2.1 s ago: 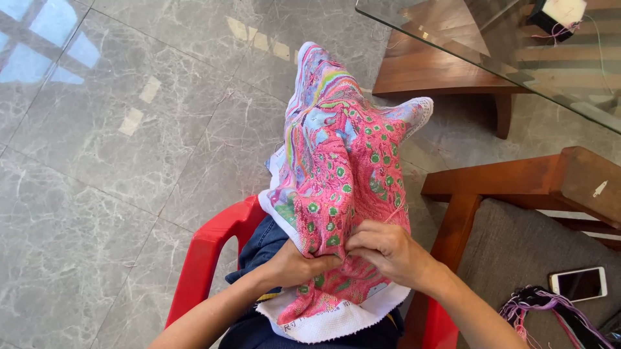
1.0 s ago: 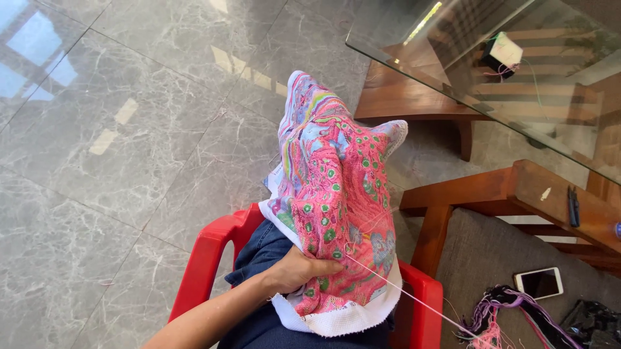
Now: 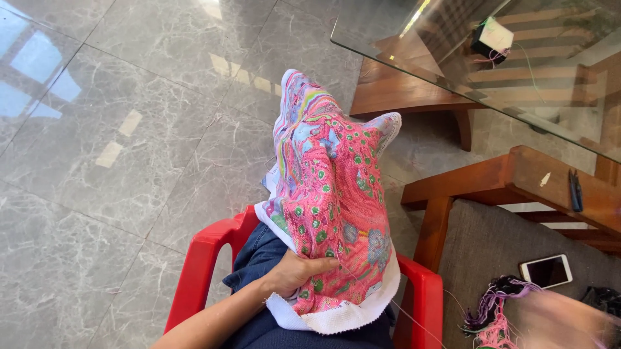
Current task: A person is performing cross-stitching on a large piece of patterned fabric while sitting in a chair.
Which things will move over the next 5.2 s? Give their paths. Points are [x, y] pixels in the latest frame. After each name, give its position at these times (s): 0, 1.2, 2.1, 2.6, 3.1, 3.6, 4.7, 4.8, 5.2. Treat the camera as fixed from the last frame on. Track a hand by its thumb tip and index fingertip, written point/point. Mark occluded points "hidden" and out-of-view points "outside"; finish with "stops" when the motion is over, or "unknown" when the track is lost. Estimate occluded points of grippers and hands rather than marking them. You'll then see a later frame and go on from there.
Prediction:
left hand: [340, 261]/[340, 236] [340, 264]/[340, 246] [340, 256]/[352, 252] [342, 258]/[353, 257] [342, 261]/[350, 252] [342, 260]/[347, 252] [337, 261]/[345, 257] stops
right hand: [475, 293]/[471, 277] [352, 266]/[345, 259] [349, 265]/[349, 257] [350, 268]/[350, 260] [350, 269]/[355, 258] [351, 267]/[351, 258] [347, 267]/[345, 258] [346, 266]/[344, 259] [347, 267]/[347, 263]

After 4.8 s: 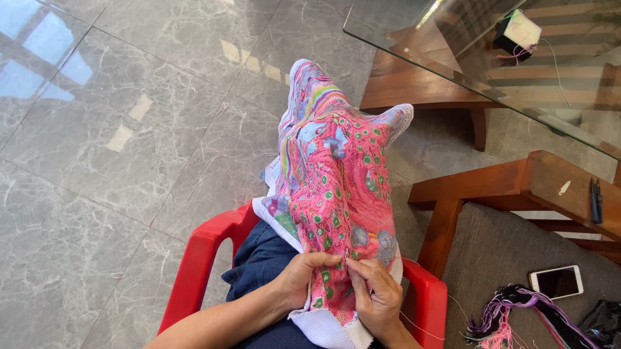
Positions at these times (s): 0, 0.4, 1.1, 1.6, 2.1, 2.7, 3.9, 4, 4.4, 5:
left hand: [338, 262]/[348, 259] [339, 264]/[351, 262] [344, 261]/[350, 254] [346, 271]/[349, 248] stops

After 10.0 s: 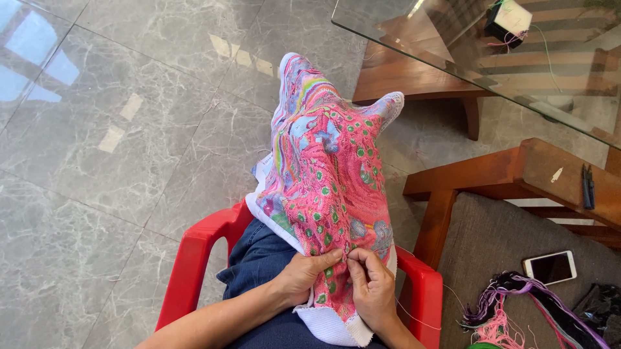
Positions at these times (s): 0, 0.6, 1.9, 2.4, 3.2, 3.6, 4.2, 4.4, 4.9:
needle with pink thread: [347, 255] [346, 255] [326, 221] [346, 201] [377, 171] [413, 151] [329, 247] stops
left hand: [340, 253]/[346, 242] [339, 252]/[346, 243] [330, 266]/[334, 238] [319, 268]/[328, 246] [322, 269]/[329, 244] [320, 259]/[329, 239] stops
right hand: [351, 261]/[349, 259] [351, 263]/[347, 258] [339, 208]/[340, 214] unknown

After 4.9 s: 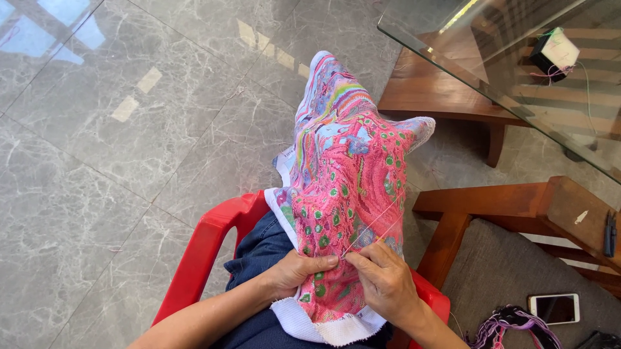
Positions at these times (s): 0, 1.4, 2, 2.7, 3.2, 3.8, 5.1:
needle with pink thread: [344, 256] [345, 252] hidden hidden hidden [346, 258] [345, 278]

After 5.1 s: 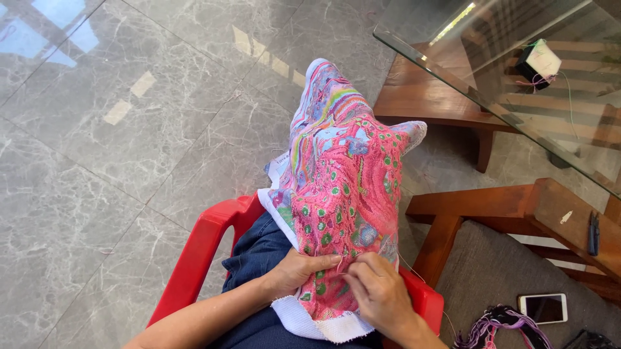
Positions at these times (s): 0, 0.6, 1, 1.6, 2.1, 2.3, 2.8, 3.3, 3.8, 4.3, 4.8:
needle with pink thread: [343, 273] [353, 246] [350, 241] [343, 237] [351, 243] [350, 244] [348, 242] [348, 242] [346, 241] [351, 247] [351, 257]
right hand: [346, 272]/[353, 272] [358, 252]/[354, 245] [351, 240]/[351, 247] [342, 238]/[345, 244] [353, 244]/[353, 250] [352, 247]/[351, 249] [350, 243]/[349, 250] [350, 243]/[349, 250] [347, 242]/[347, 249] [352, 249]/[353, 255] [356, 263]/[353, 255]

